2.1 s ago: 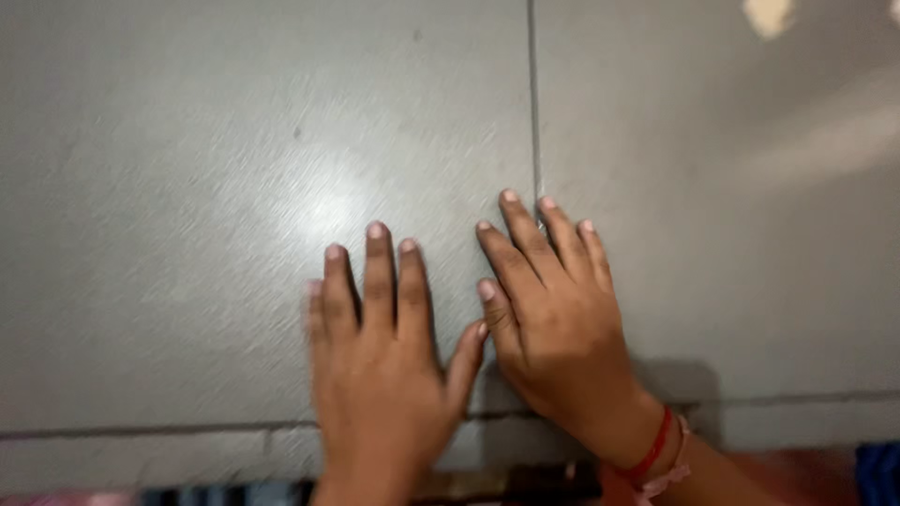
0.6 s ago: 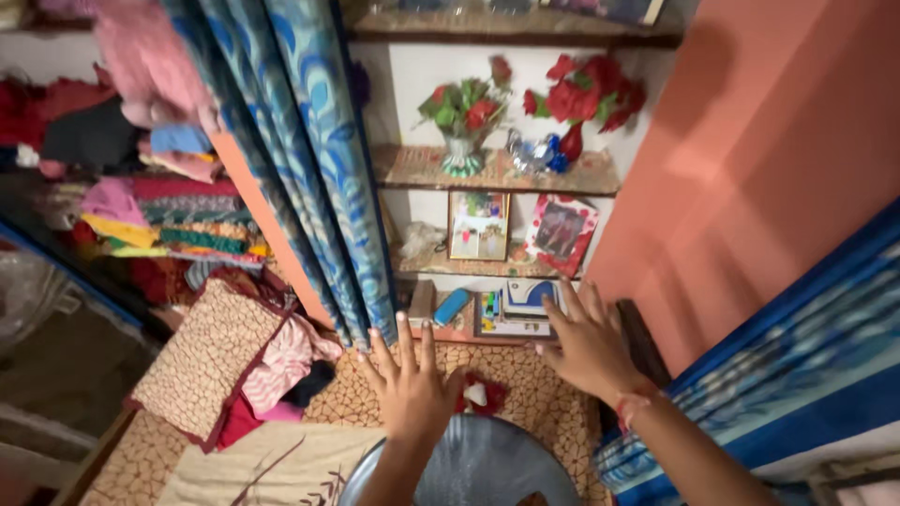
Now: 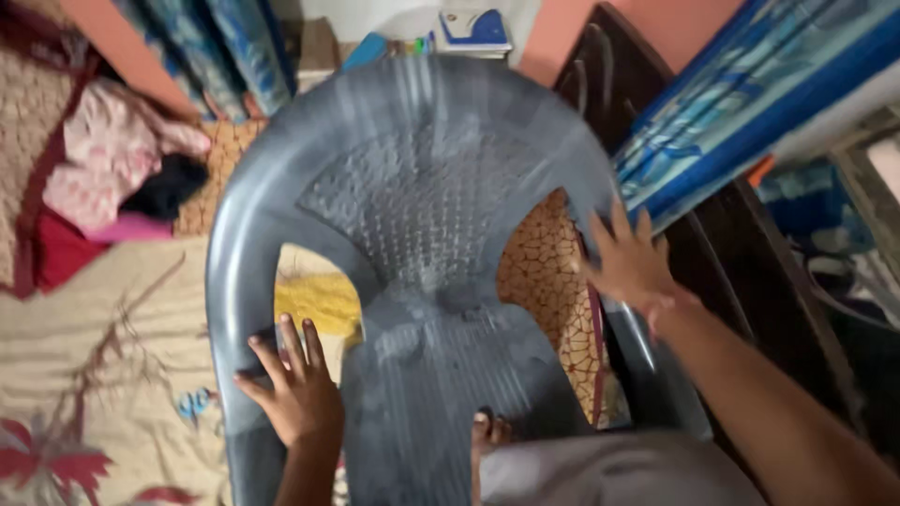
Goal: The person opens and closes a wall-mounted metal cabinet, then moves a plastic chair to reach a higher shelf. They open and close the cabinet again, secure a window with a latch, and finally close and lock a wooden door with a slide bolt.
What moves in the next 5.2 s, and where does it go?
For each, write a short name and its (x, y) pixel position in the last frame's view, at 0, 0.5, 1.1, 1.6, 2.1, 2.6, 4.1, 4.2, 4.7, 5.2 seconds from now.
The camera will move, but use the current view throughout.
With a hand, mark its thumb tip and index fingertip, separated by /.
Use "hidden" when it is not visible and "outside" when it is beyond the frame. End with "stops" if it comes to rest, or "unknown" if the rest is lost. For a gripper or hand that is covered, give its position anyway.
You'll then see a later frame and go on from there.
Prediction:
grey plastic chair: (433, 302) (436, 324) (424, 313) (167, 399) outside outside hidden hidden hidden hidden
left hand: (316, 366)/(303, 317) (278, 454)/(248, 400) (290, 416)/(191, 403) outside unknown
right hand: (581, 265)/(600, 214) (631, 390)/(614, 325) (617, 344)/(651, 270) (456, 377)/(496, 266) outside outside outside outside unknown

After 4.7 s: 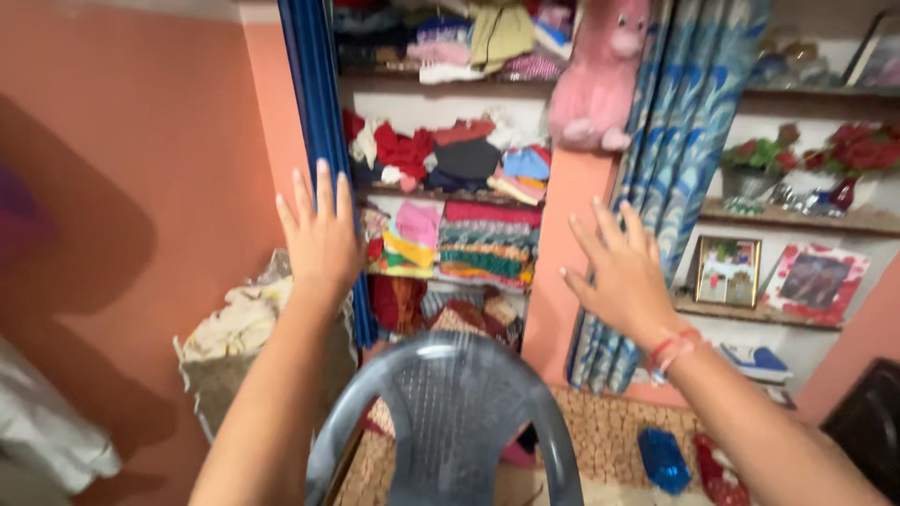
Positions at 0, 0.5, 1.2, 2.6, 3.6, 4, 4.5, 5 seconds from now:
left hand: (352, 228)/(338, 170) outside outside outside outside outside outside outside
right hand: (566, 276)/(573, 223) (577, 7)/outside outside outside outside outside outside outside

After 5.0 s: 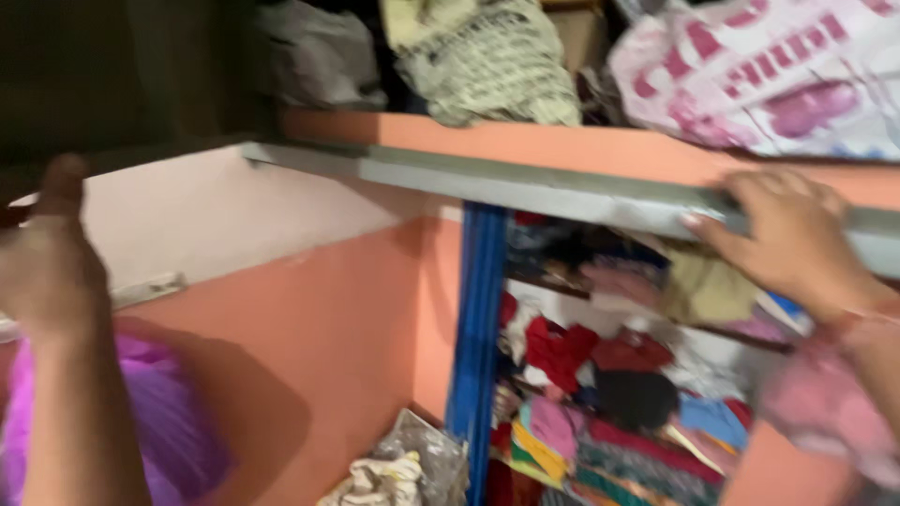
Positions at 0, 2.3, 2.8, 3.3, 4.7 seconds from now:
plain grey metal cabinet door: (120, 77) hidden (291, 95) (348, 35) (510, 127)

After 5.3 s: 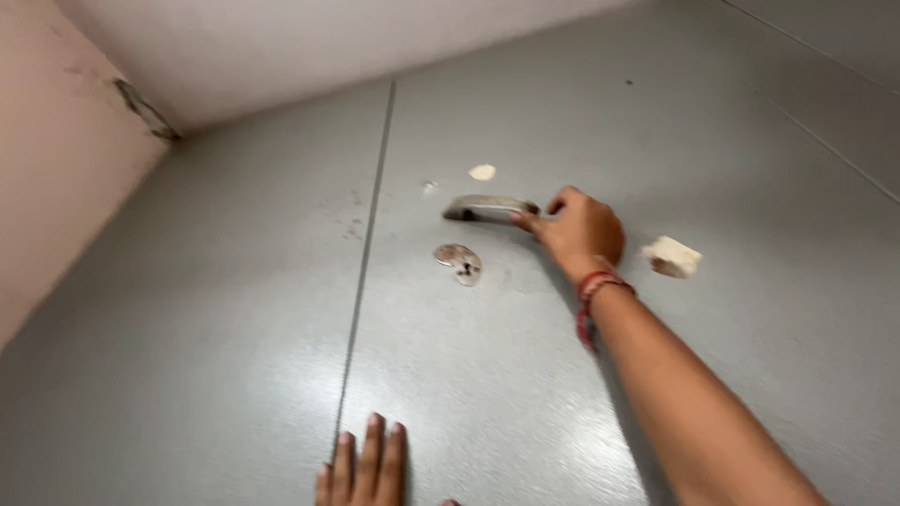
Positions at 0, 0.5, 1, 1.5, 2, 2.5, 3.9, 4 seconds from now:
metal cabinet handle: (491, 208) (632, 185) hidden hidden hidden hidden hidden hidden
left hand: (435, 476)/(397, 428) (578, 459)/(519, 381) (374, 229)/(327, 181) (373, 483)/(368, 428) outside outside unknown
right hand: (516, 224)/(556, 221) (670, 187)/(713, 191) (476, 198)/(513, 138) (518, 433)/(523, 357) outside outside outside unknown

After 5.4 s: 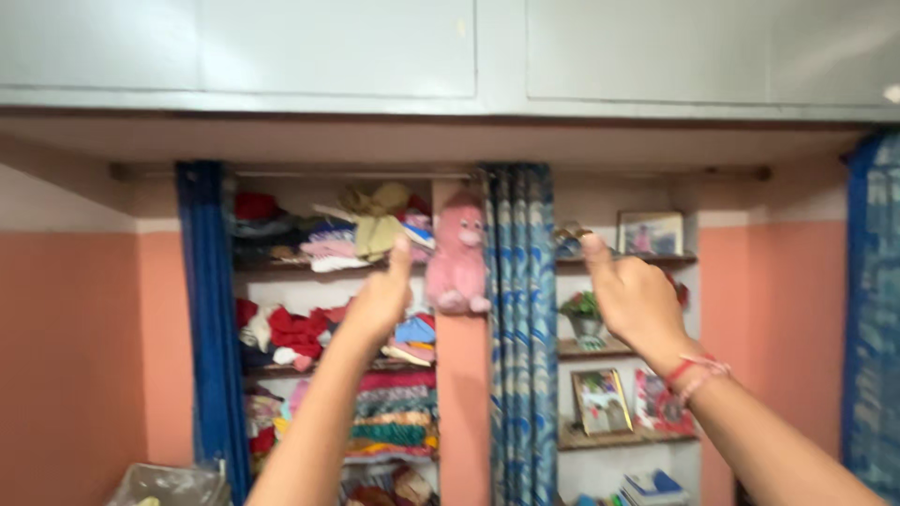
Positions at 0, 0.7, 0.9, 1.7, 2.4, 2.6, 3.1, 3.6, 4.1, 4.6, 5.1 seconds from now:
left hand: (401, 249)/(406, 301) (280, 138)/(319, 223) (329, 131)/(349, 193) (720, 122)/(716, 171) (837, 167)/(822, 217) (855, 152)/(837, 212) outside outside outside outside outside
right hand: (598, 244)/(611, 310) (571, 95)/(559, 184) (600, 53)/(565, 143) outside outside outside outside outside outside outside outside

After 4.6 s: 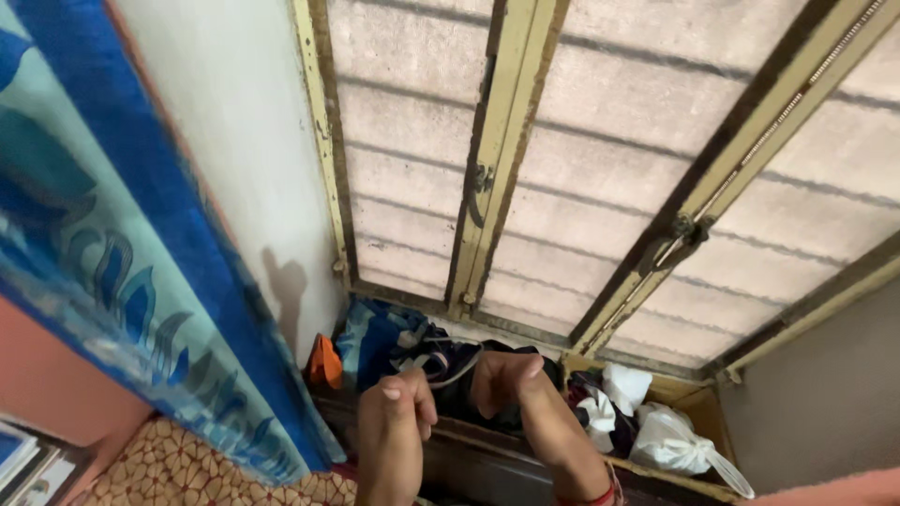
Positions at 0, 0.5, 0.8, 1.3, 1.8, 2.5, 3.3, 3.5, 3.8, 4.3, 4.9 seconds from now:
curved metal window latch: (477, 197) (477, 197) (477, 189) (472, 186) (477, 173) (471, 170) (463, 185) stops
curved metal window latch: (664, 246) (664, 246) (664, 246) (664, 246) (664, 246) (664, 246) (664, 246) (670, 245) (666, 234) (672, 216) (658, 238)
left hand: (385, 384)/(425, 427) (365, 226)/(389, 286) (480, 205)/(459, 202) (462, 187)/(466, 178) (470, 174)/(468, 167) (476, 172)/(457, 163) (604, 268)/(597, 245) (665, 261)/(653, 252) (643, 240)/(636, 239) (649, 222)/(660, 218) (628, 247)/(626, 242)
right hand: (547, 360)/(496, 409) (498, 224)/(460, 287) (470, 241)/(453, 264) (491, 281)/(493, 294) (503, 155)/(515, 164) (490, 122)/(519, 138) (662, 235)/(675, 243) (728, 230)/(754, 233) (727, 195)/(781, 185) (719, 168)/(745, 189) (727, 220)/(726, 228)

